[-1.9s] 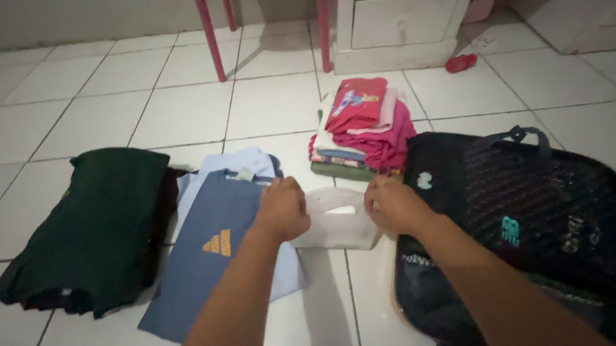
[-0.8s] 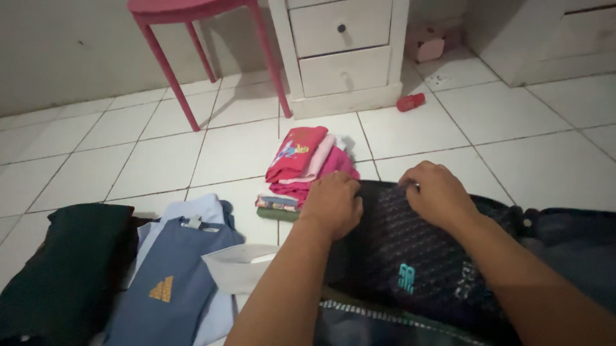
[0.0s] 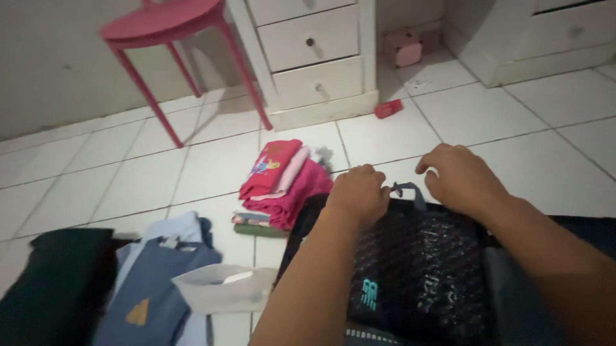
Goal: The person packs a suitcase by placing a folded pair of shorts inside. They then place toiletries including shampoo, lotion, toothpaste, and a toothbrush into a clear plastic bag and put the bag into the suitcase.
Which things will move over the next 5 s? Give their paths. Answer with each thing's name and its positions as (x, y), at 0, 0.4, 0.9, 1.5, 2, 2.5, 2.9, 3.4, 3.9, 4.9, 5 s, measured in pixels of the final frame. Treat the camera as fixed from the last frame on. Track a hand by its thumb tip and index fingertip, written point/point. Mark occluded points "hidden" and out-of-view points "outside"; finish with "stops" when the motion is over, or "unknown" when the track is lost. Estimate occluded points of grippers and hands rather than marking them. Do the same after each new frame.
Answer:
left hand: (387, 191)/(378, 189) (380, 182)/(374, 181) (331, 167)/(329, 169) (346, 167)/(344, 168) (365, 181)/(360, 180) (373, 176)/(370, 171) (371, 174)/(370, 160) (373, 163)/(370, 162) (382, 163)/(375, 148) (385, 163)/(379, 145) (386, 162)/(379, 145)
right hand: (432, 176)/(422, 174) (412, 168)/(406, 166) (355, 160)/(350, 159) (371, 154)/(367, 153) (390, 171)/(386, 170) (395, 174)/(390, 169) (401, 170)/(400, 160) (383, 172)/(395, 158) (384, 177)/(396, 150) (386, 151)/(403, 139) (389, 149)/(406, 142)

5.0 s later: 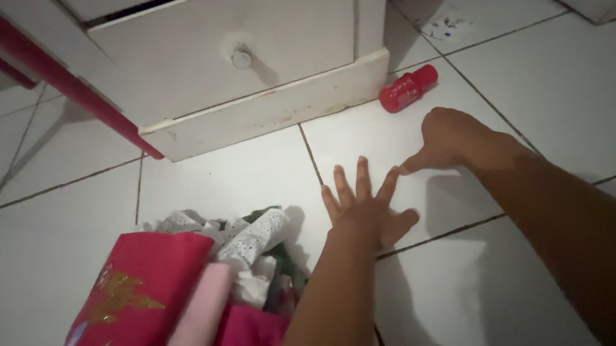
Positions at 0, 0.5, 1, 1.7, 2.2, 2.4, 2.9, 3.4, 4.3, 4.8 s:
small red bottle: (408, 88) (408, 88) (419, 95) (425, 138) (431, 185) (431, 203) (446, 272) (484, 299) outside hidden
left hand: (415, 217)/(393, 168) (419, 218)/(395, 170) (421, 217)/(398, 167) (408, 214)/(391, 167) (400, 226)/(388, 201) (387, 235)/(385, 215) (374, 313)/(370, 289) (375, 316)/(375, 277) outside outside
right hand: (412, 172)/(444, 153) (430, 144)/(392, 78) (419, 151)/(398, 87) (437, 168)/(419, 130) (445, 225)/(415, 184) (436, 238)/(413, 197) (443, 301)/(426, 269) (470, 320)/(450, 276) outside outside

